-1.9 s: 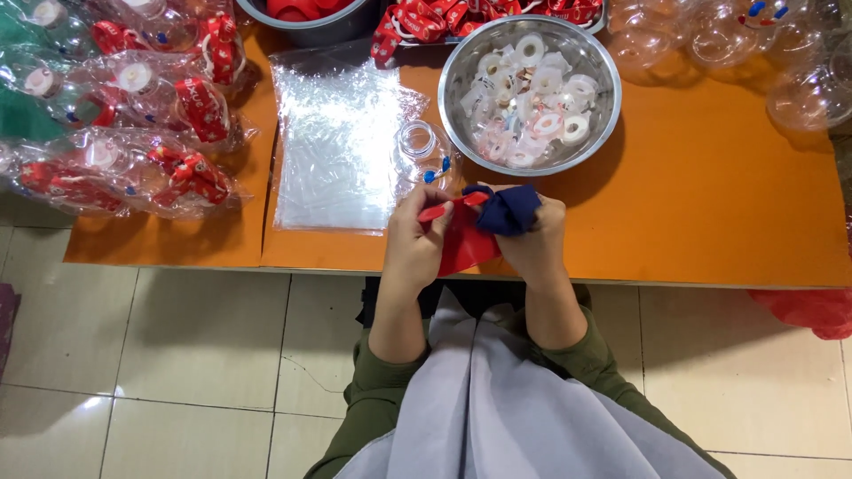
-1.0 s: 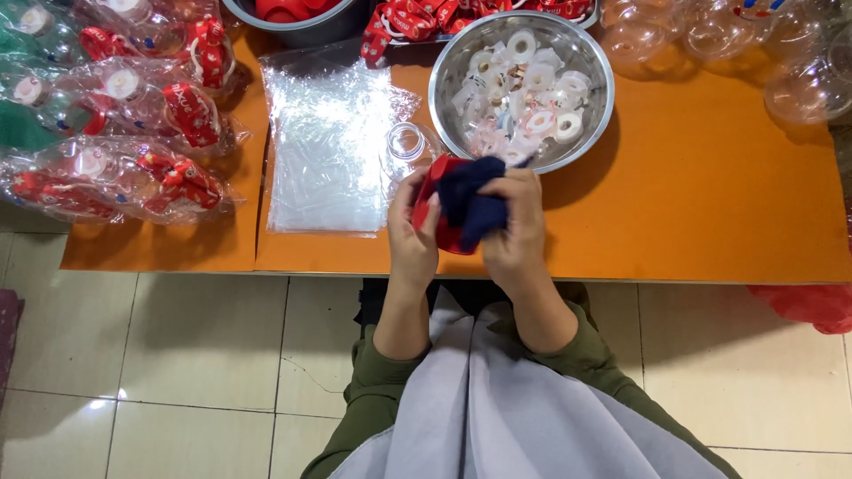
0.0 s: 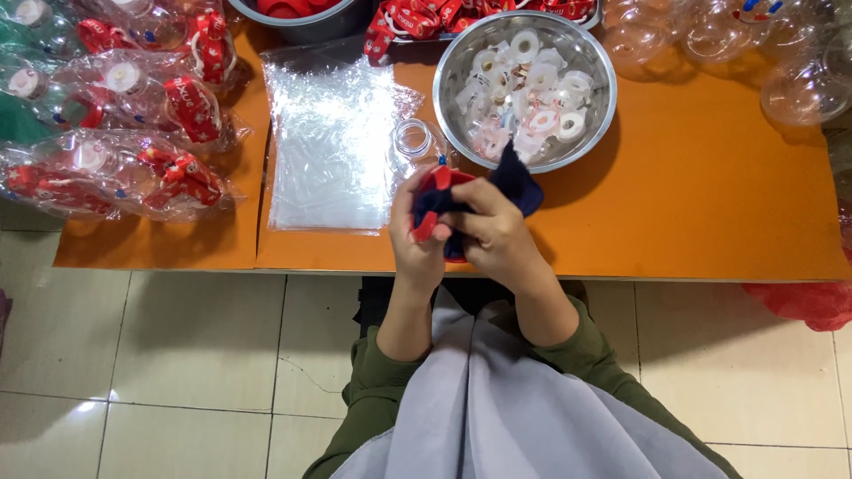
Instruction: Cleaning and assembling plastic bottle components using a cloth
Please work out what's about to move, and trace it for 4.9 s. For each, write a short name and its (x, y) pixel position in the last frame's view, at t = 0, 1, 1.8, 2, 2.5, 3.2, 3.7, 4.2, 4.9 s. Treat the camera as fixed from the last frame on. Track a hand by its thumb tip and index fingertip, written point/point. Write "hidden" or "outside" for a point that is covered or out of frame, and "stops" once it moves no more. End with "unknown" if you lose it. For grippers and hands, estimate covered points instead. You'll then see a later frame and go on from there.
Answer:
red plastic bottle sleeve: (441, 206) (354, 217) (472, 218) (483, 208) (549, 177) (502, 182) (459, 217) (425, 225) (420, 208)
dark blue cloth: (486, 200) (539, 203) stops
clear plastic bottle: (421, 152) (421, 152) (421, 152) (421, 152) (421, 152) (407, 162) (411, 161) (411, 161) (409, 151)
left hand: (439, 238)/(429, 168) (305, 243)/(312, 188) (503, 293)/(441, 174) (470, 282)/(450, 173) (412, 184)/(368, 122) (441, 161)/(372, 138) (397, 217)/(394, 183) (409, 212)/(401, 210) (403, 183)/(399, 194)
right hand: (448, 215)/(437, 218) (515, 223)/(513, 217) (457, 282)/(453, 224) (453, 256)/(456, 219) (549, 209)/(562, 192) (514, 209)/(536, 171) (475, 232)/(480, 198) (440, 207)/(445, 209) (432, 177)/(442, 187)

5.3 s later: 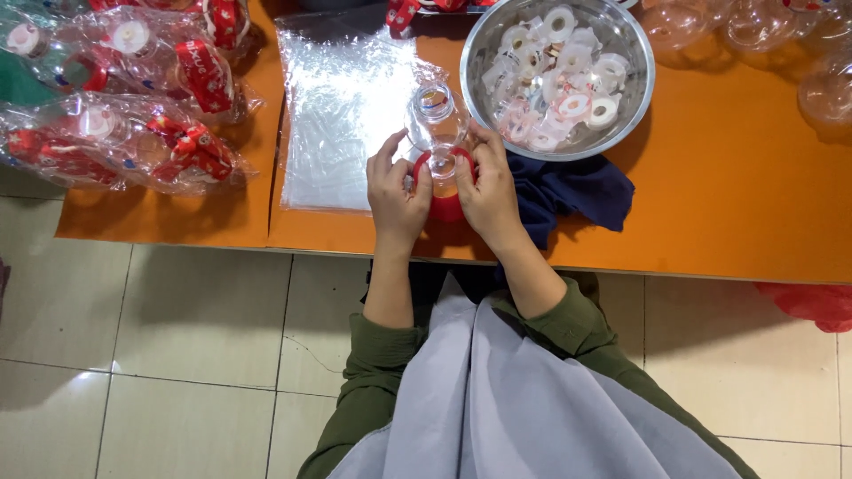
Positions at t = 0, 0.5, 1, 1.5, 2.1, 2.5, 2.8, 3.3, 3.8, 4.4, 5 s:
left hand: (423, 164)/(419, 177) (420, 159)/(419, 178) (424, 161)/(421, 177) (427, 158)/(412, 132) (420, 154)/(413, 133) (418, 152)/(412, 137) (416, 153)/(414, 143) (416, 152)/(414, 142) stops
right hand: (459, 155)/(469, 170) (461, 148)/(468, 167) (461, 150)/(470, 168) (456, 153)/(466, 166) (462, 148)/(466, 164) (463, 146)/(467, 163) (463, 145)/(467, 165) (464, 145)/(469, 171) (464, 143)/(471, 168) (466, 139)/(466, 162) (465, 134)/(460, 155)

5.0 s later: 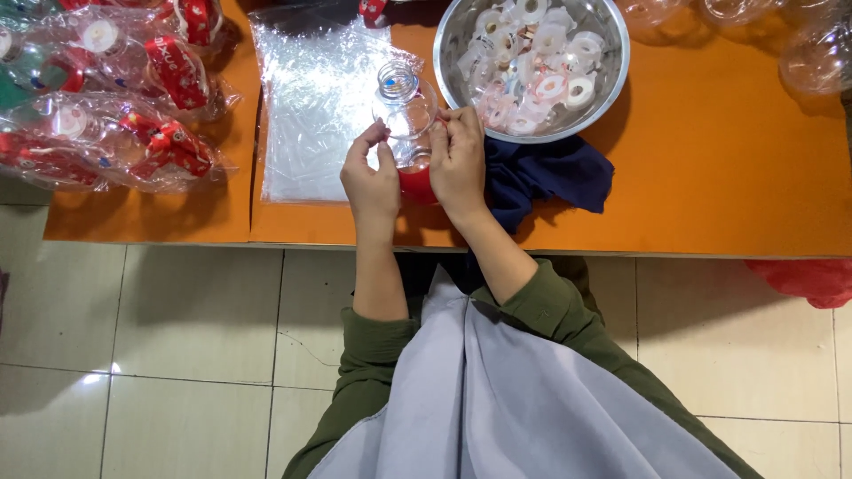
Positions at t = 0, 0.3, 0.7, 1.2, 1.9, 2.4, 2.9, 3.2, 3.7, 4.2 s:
clear plastic bottle: (405, 114) (404, 111) (404, 121) (407, 128) (410, 143) (405, 146) (408, 140) (410, 151) (413, 155) (413, 158)
left hand: (383, 144)/(384, 127) (381, 141)/(383, 126) (382, 149)/(383, 134) (380, 151)/(380, 126) (384, 157)/(383, 144) (381, 157)/(383, 148) (387, 164)/(385, 142) (385, 159)/(385, 145) (384, 160)/(388, 153) (382, 172)/(383, 151)
right hand: (436, 122)/(434, 144) (438, 120)/(432, 143) (437, 128)/(436, 156) (440, 136)/(439, 162) (445, 135)/(435, 160) (437, 153)/(440, 171) (444, 146)/(441, 165) (446, 148)/(442, 169) (447, 152)/(440, 167) (449, 154)/(437, 163)

